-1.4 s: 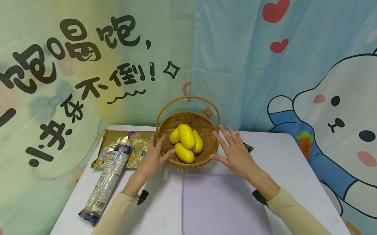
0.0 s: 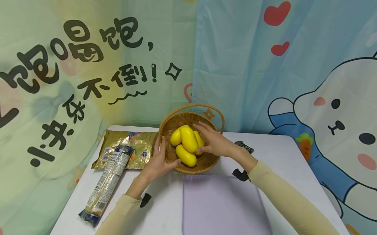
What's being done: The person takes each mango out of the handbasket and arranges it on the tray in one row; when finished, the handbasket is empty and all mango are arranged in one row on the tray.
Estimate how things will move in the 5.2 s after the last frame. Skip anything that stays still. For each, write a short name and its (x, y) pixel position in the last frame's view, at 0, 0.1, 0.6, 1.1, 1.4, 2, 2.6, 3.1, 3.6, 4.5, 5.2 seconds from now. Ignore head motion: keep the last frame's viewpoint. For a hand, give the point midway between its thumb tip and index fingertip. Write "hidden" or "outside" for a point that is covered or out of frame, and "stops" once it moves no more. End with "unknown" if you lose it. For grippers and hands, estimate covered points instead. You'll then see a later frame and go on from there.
yellow mango: (188, 138) (188, 138) (188, 140) (187, 141) (187, 141) (190, 141) (200, 149) (201, 172) (193, 204) (192, 212) (192, 211)
right hand: (199, 137) (199, 138) (194, 140) (191, 140) (191, 140) (194, 140) (205, 150) (207, 174) (200, 202) (196, 210) (201, 204)

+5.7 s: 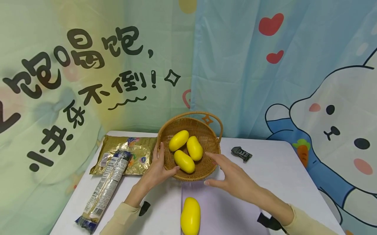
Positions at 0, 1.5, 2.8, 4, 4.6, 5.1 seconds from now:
yellow mango: (195, 148) (194, 149) (192, 148) (210, 151) (218, 184) (212, 208)
right hand: (209, 166) (198, 144) (195, 147) (214, 150) (221, 182) (216, 203)

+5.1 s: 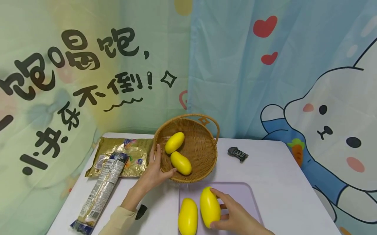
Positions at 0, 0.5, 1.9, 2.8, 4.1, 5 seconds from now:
right hand: (214, 202) (211, 208) (221, 158) (190, 146) (182, 160) (185, 159)

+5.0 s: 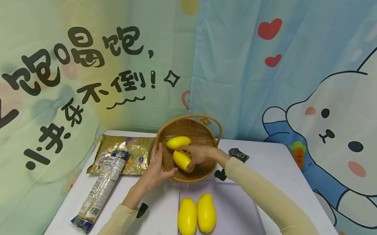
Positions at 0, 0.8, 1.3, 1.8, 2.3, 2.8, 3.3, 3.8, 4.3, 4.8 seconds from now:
yellow mango: (183, 161) (195, 148) (208, 148) (225, 157) (232, 178) (227, 201) (225, 207) stops
right hand: (187, 158) (198, 146) (211, 147) (228, 156) (235, 175) (230, 196) (228, 201) (226, 202) (232, 192) (229, 161)

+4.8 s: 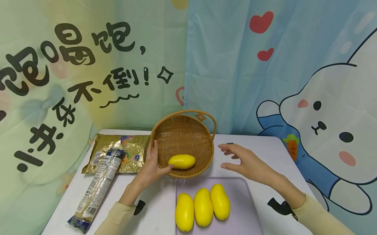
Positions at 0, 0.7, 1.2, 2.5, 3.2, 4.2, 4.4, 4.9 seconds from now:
yellow mango: (181, 162) (181, 162) (181, 162) (180, 164) (189, 146) (232, 164) (238, 173) (239, 192)
right hand: (224, 155) (195, 140) (188, 146) (186, 160) (194, 145) (236, 162) (241, 171) (241, 189)

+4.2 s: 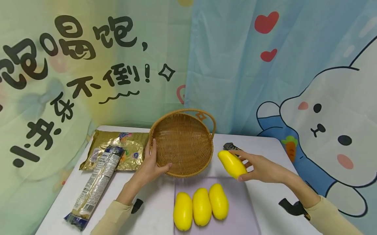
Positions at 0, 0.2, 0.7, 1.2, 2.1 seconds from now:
yellow mango: (233, 164) (238, 174) (238, 193) (237, 198) (237, 199)
right hand: (236, 163) (240, 172) (239, 190) (238, 196) (238, 191)

